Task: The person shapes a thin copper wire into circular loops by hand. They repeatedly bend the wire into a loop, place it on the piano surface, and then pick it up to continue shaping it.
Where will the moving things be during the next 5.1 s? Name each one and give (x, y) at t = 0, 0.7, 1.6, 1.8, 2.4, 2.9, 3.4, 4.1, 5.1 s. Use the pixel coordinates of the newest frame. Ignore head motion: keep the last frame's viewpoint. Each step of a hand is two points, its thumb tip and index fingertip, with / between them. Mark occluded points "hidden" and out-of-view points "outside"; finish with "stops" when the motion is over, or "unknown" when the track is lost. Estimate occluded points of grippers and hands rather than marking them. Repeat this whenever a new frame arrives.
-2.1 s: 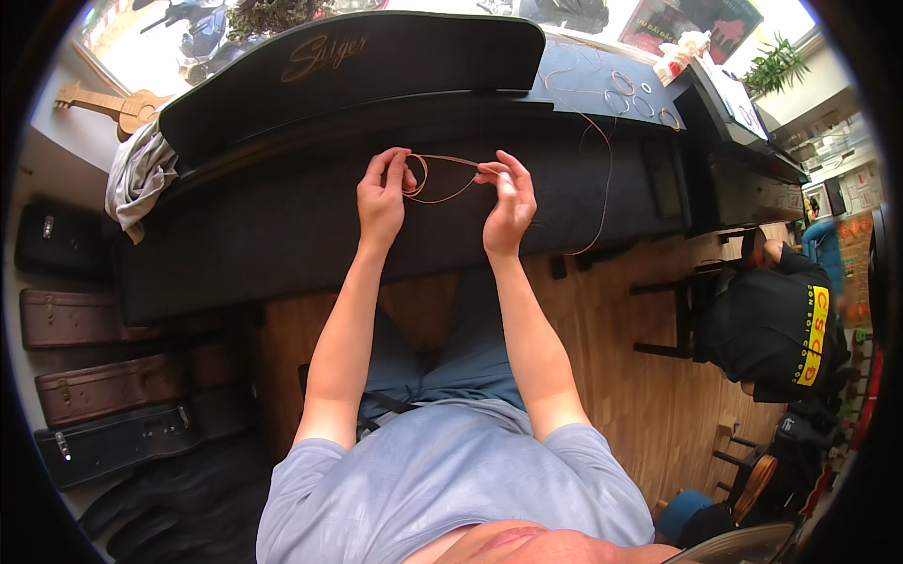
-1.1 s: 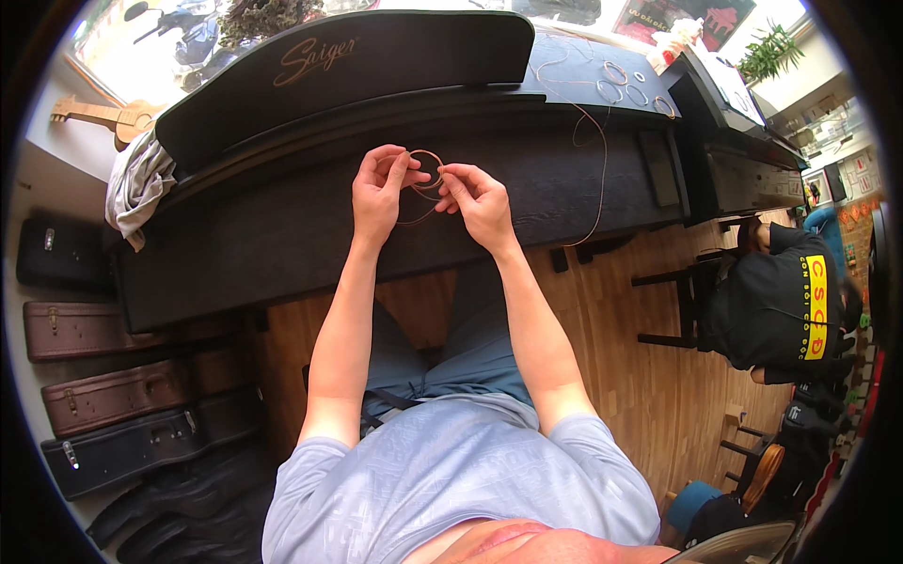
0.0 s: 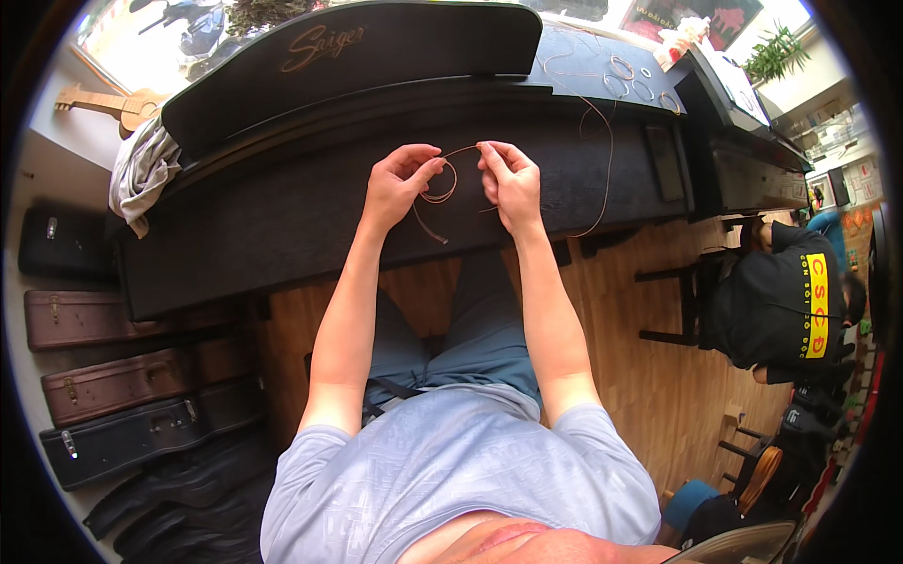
copper wire string: (440, 176) (440, 176) (435, 179) (439, 178) (445, 166) (452, 164) (471, 191) (464, 283) (649, 157)
left hand: (439, 161)/(437, 148) (433, 157)/(436, 152) (434, 159)/(435, 148) (435, 156)/(435, 149) (427, 150)/(429, 149) (436, 161)/(433, 144) (350, 205)/(373, 206) (356, 276)/(357, 283) outside
right hand: (488, 148)/(480, 145) (498, 150)/(490, 144) (452, 158)/(440, 154) (452, 155)/(446, 151) (467, 144)/(465, 138) (479, 147)/(483, 136) (511, 167)/(511, 162) (567, 198)/(543, 197) (690, 320)/(694, 304)

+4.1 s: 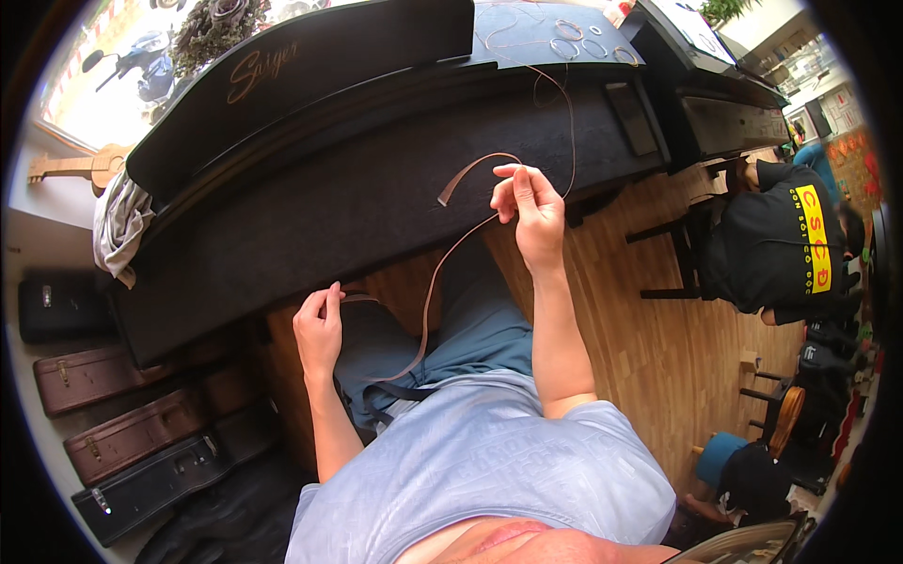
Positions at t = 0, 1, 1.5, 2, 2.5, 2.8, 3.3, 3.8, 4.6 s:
copper wire string: (435, 275) (566, 120) (458, 128) (493, 81) (485, 80) (467, 94) (489, 94) (456, 97) (519, 69)
left hand: (334, 288)/(337, 294) outside outside outside outside outside outside outside (462, 79)/(466, 60)
right hand: (523, 169)/(499, 173) (680, 272)/(681, 255) (564, 170)/(560, 162) (544, 120)/(544, 114) (551, 116)/(554, 109) (549, 128)/(555, 121) (572, 128)/(579, 122) (553, 109)/(556, 103) (595, 63)/(597, 58)

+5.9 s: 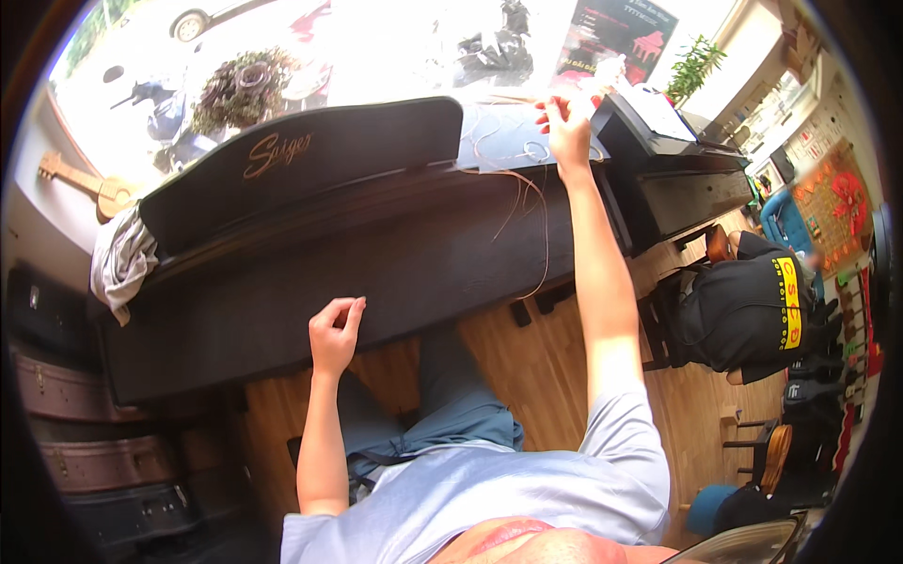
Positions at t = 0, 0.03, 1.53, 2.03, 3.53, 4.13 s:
coiled copper wire string: (547, 109) (534, 121) (366, 263) (432, 251) (433, 262) (461, 269)
left hand: (360, 301)/(359, 306) (360, 300)/(360, 303) (348, 262)/(351, 252) (418, 264)/(414, 261) (428, 279)/(417, 285) (466, 285)/(463, 287)
right hand: (549, 99)/(544, 102) (535, 114)/(530, 116) (559, 354)/(545, 352) (510, 450)/(504, 452) (484, 382)/(483, 384) (570, 362)/(571, 363)

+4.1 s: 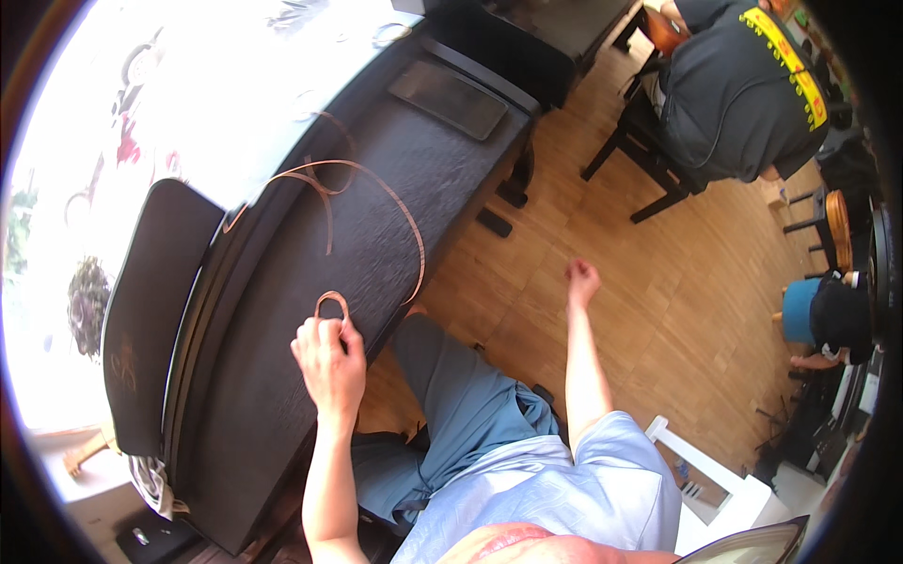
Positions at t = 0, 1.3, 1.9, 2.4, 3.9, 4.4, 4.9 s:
coiled copper wire string: (332, 309) (247, 361) (253, 361) (263, 369) (239, 358) (245, 361) (244, 352)
left hand: (346, 324)/(343, 332) (243, 362)/(253, 351) (221, 367)/(233, 351) (254, 367)/(251, 362) (223, 379)/(226, 356) (243, 371)/(242, 361) (239, 363)/(233, 348)
right hand: (568, 262)/(571, 261) (241, 348)/(237, 341) (250, 338)/(241, 329) (252, 347)/(243, 344) (249, 348)/(246, 343) (252, 352)/(247, 346) (252, 346)/(248, 338)

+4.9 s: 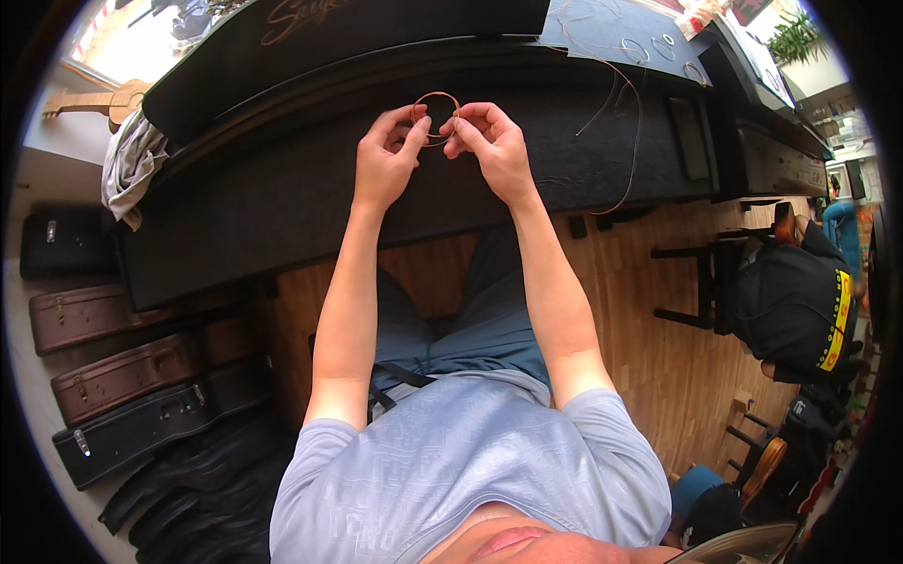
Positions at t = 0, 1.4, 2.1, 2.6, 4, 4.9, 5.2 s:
left hand: (420, 121)/(420, 106) (418, 122)/(407, 103) (412, 129)/(413, 109) (413, 129)/(413, 109) (423, 141)/(430, 129) stops

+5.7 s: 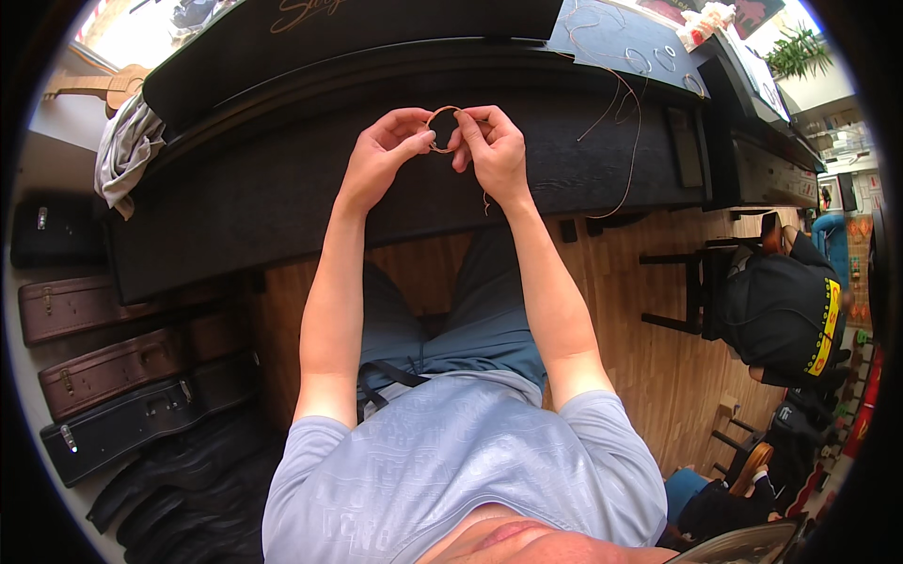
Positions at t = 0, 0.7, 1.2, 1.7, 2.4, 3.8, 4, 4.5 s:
coiled copper wire string: (447, 130) (451, 134) (445, 134) (450, 138) (448, 148) (450, 151) (450, 146) (435, 137)
left hand: (427, 136)/(432, 118) (429, 132)/(436, 134) (432, 127)/(433, 116) (423, 131)/(436, 130) (429, 142)/(433, 134) (425, 134)/(434, 122) (424, 136)/(432, 120) (410, 123)/(418, 107)
right hand: (463, 116)/(458, 119) (462, 119)/(456, 118) (462, 121)/(455, 119) (458, 122)/(454, 118) (442, 143)/(450, 125) (448, 130)/(446, 125) (468, 117)/(466, 120) (455, 134)/(457, 110)

